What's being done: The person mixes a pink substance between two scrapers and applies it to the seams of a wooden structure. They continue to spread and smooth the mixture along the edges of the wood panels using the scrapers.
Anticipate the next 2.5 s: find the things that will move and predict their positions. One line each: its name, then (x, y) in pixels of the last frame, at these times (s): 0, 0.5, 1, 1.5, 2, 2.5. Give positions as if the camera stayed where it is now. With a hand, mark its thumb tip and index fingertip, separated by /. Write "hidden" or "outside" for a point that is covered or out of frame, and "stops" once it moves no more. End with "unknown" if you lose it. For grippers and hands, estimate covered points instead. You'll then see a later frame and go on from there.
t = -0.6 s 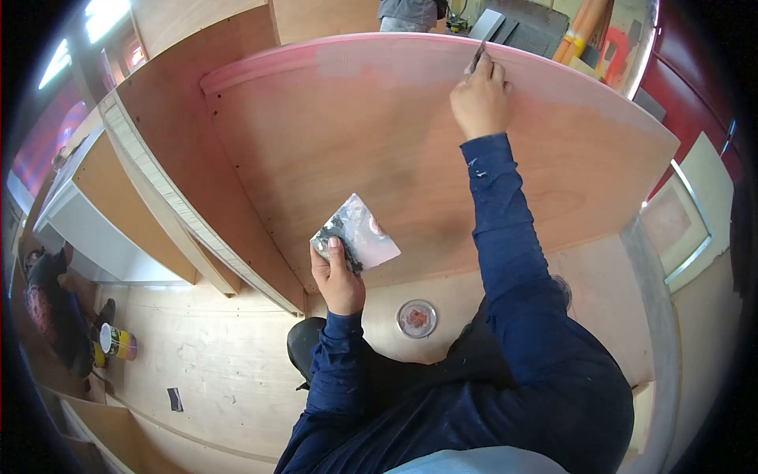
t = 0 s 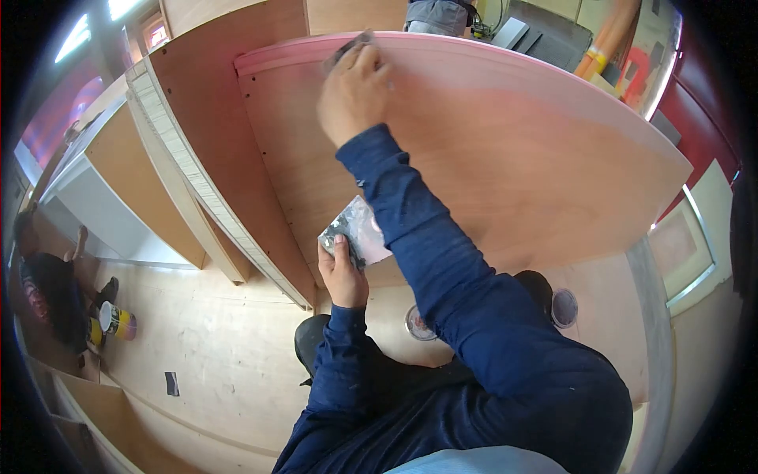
wide metal scraper with dark-stained grip: (355, 233) (345, 243) (357, 231) (355, 225) (357, 233) (225, 96)
small thin metal scraper: (349, 50) (356, 215) (421, 224) (405, 263) (406, 255) (433, 279)
left hand: (339, 236)/(341, 228) (327, 248)/(331, 235) (343, 232)/(343, 228) (345, 231)/(342, 226) (336, 241)/(335, 232) (236, 94)/(213, 90)
right hand: (340, 75)/(364, 48) (366, 226)/(350, 202) (440, 237)/(416, 221) (419, 269)/(403, 263) (409, 256)/(401, 240) (436, 282)/(425, 269)

